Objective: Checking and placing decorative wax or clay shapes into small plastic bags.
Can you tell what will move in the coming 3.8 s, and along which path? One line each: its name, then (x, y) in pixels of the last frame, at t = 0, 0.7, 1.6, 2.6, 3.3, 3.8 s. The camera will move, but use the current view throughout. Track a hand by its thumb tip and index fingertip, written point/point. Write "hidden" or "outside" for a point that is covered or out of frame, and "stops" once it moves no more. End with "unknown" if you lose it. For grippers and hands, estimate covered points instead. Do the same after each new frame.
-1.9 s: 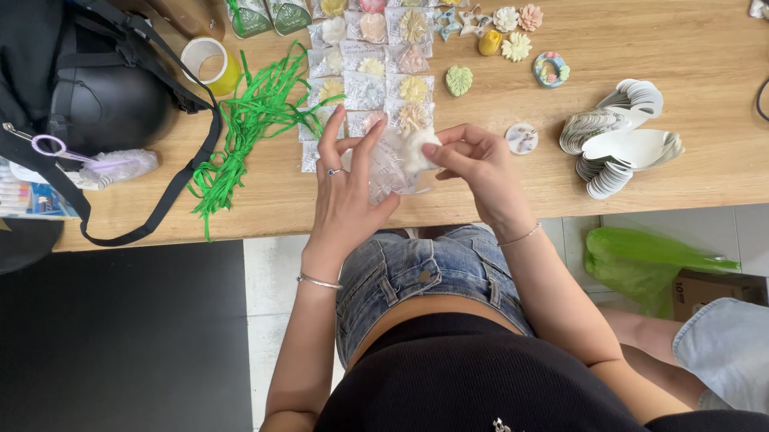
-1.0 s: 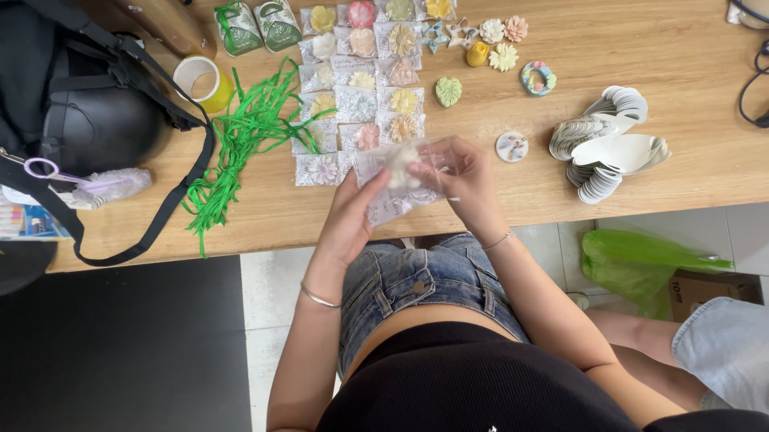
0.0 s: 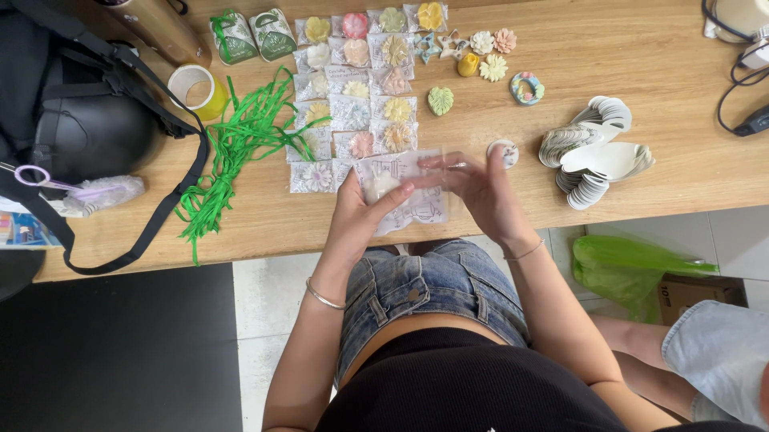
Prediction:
white wax shape: (383, 185) (469, 194) (446, 183) (433, 167) (433, 172) (426, 169)
small printed plastic bag: (402, 190) (471, 187) (446, 172) (427, 153) (435, 161) (428, 159)
left hand: (407, 188)/(395, 163) (423, 172)/(430, 168) (418, 186)/(386, 138) (393, 167)/(367, 138) (411, 173)/(359, 119) (406, 173)/(371, 126)
right hand: (491, 148)/(421, 168) (464, 152)/(476, 129) (440, 183)/(447, 176) (453, 174)/(452, 171) (446, 166)/(442, 153) (457, 155)/(453, 144)

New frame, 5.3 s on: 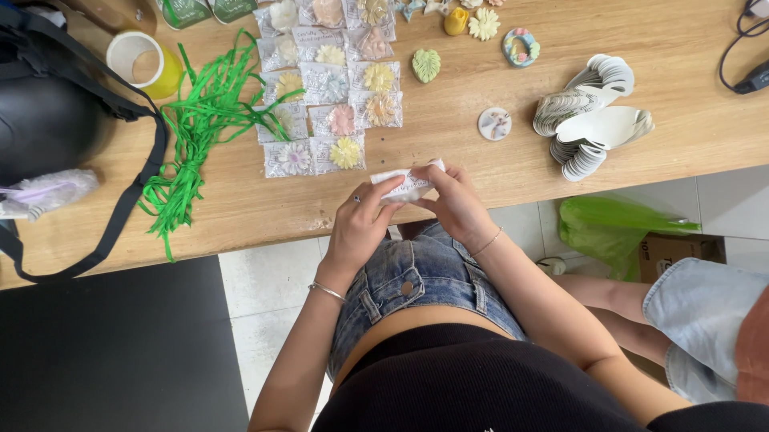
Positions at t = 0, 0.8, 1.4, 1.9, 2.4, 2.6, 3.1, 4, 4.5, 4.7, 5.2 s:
white wax shape: (407, 186) (392, 166) (382, 148) (373, 148) stops
small printed plastic bag: (407, 182) (392, 166) (383, 148) (373, 148) stops
small printed plastic bag: hidden hidden hidden hidden hidden hidden hidden outside (351, 92) (343, 138) (379, 167)
stack of printed bags: hidden hidden hidden hidden hidden hidden outside outside (335, 99) (326, 154) (250, 112)
left hand: (402, 205)/(400, 175) (393, 170)/(383, 156) (353, 208)/(344, 198) (343, 204)/(339, 196) (291, 67)/(277, 44) outside outside unknown
right hand: (426, 169)/(417, 174) (412, 164)/(403, 163) (392, 143)/(400, 151) (399, 143)/(420, 134) (378, 57)/(381, 47) outside outside outside (376, 102)/(373, 71) (373, 134)/(374, 126) (398, 170)/(398, 166)

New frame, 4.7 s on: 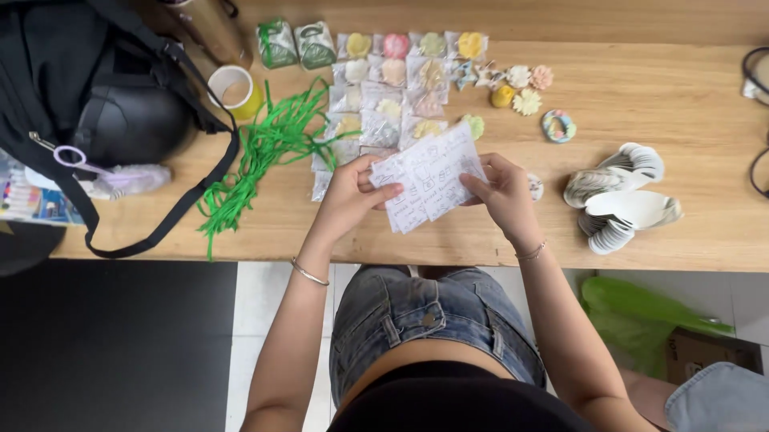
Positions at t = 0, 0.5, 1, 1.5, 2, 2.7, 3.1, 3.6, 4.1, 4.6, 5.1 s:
small printed plastic bag: (433, 175) (455, 211) (442, 195) (448, 249) (447, 252) (453, 250) (453, 253) (470, 242) (448, 236) (438, 239) (433, 238)
stack of printed bags: (412, 187) (330, 143) (338, 130) stops
cream wax daisy: (526, 102) (526, 102) (526, 102) (526, 102) (526, 102) (526, 102) (526, 102) (526, 102) (562, 114) (552, 129) (577, 125)
left hand: (399, 188)/(396, 162) (321, 147)/(296, 139) (438, 195)/(426, 171) (445, 252)/(446, 213) (449, 221)/(451, 207) (457, 212)/(466, 196) (479, 253)/(475, 197) (472, 286)/(492, 209) (449, 265)/(453, 203) (441, 265)/(438, 210) (438, 265)/(438, 209)
right hand: (462, 177)/(463, 171) (475, 218)/(475, 214) (466, 205)/(468, 197) (455, 231)/(452, 212) (459, 225)/(471, 213) (440, 258)/(440, 228) (458, 261)/(447, 252) (493, 271)/(476, 255) (538, 133)/(576, 111) (528, 146)/(561, 128) (542, 142)/(574, 128)

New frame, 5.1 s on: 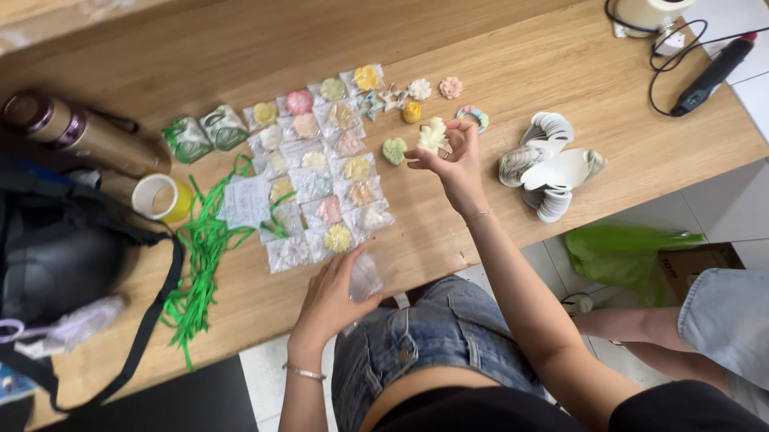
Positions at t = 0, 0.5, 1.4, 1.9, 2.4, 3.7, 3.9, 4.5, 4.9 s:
cream wax daisy: (431, 136) (395, 159) (396, 170) (409, 190) (397, 213) (385, 200) (380, 200) (383, 192) (389, 186)
right hand: (421, 151)/(445, 127) (432, 153)/(413, 131) (426, 160)/(394, 139) (399, 177)/(385, 170) (385, 180)/(386, 195) (403, 207)/(367, 165) (391, 214)/(369, 167) (392, 186)/(385, 170) (409, 166)/(372, 175)

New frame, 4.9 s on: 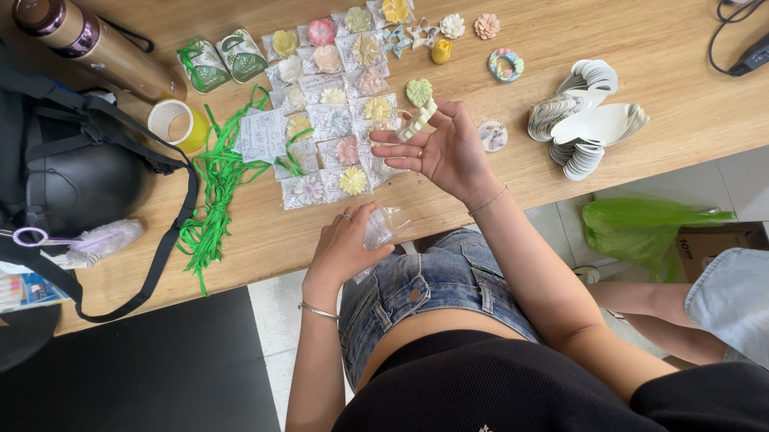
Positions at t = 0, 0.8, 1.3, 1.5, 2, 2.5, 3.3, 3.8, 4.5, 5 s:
cream wax daisy: (417, 120) (414, 116) (407, 106) (417, 99) (428, 99) (428, 104) (433, 114) (396, 130) stops
right hand: (440, 98)/(399, 107) (439, 104)/(408, 98) (439, 95)/(402, 102) (449, 89)/(402, 96) (463, 88)/(415, 111) (456, 92)/(411, 111) (455, 95)/(428, 112) (417, 155)/(411, 100) (391, 169)/(402, 103) (389, 165)/(405, 103)

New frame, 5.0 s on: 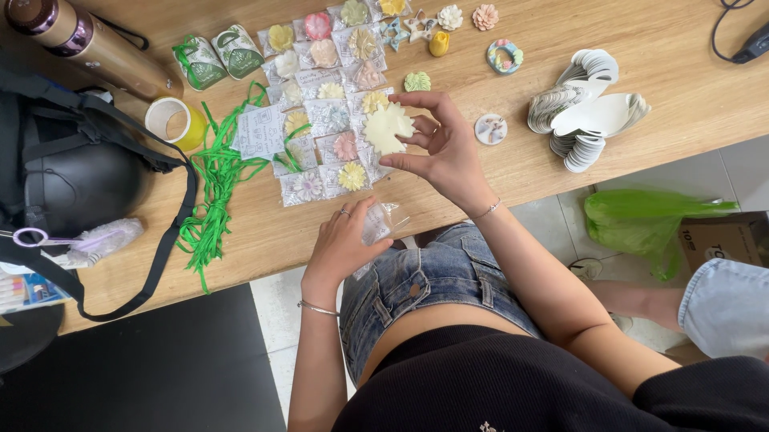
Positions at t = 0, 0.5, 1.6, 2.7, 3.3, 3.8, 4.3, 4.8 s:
small printed plastic bag: (382, 221) (375, 216) (361, 189) (380, 172) (365, 161) (398, 195) (396, 193) (401, 179)
cream wax daisy: (388, 128) (387, 139) (393, 170) (375, 164) (347, 169) (403, 215) (396, 209) (403, 191)
left hand: (389, 245)/(371, 198) (391, 240)/(365, 178) (386, 209)/(324, 147) (361, 183)/(339, 152) (362, 175)/(338, 147) (388, 201)/(389, 184) (372, 181)/(381, 190) (363, 169)/(347, 151)
right hand: (385, 162)/(401, 98) (400, 133)/(389, 120) (399, 150)/(390, 162) (392, 170)/(390, 148) (446, 112)/(378, 141) (409, 155)/(409, 134) (419, 168)/(414, 119) (433, 147)/(428, 152)

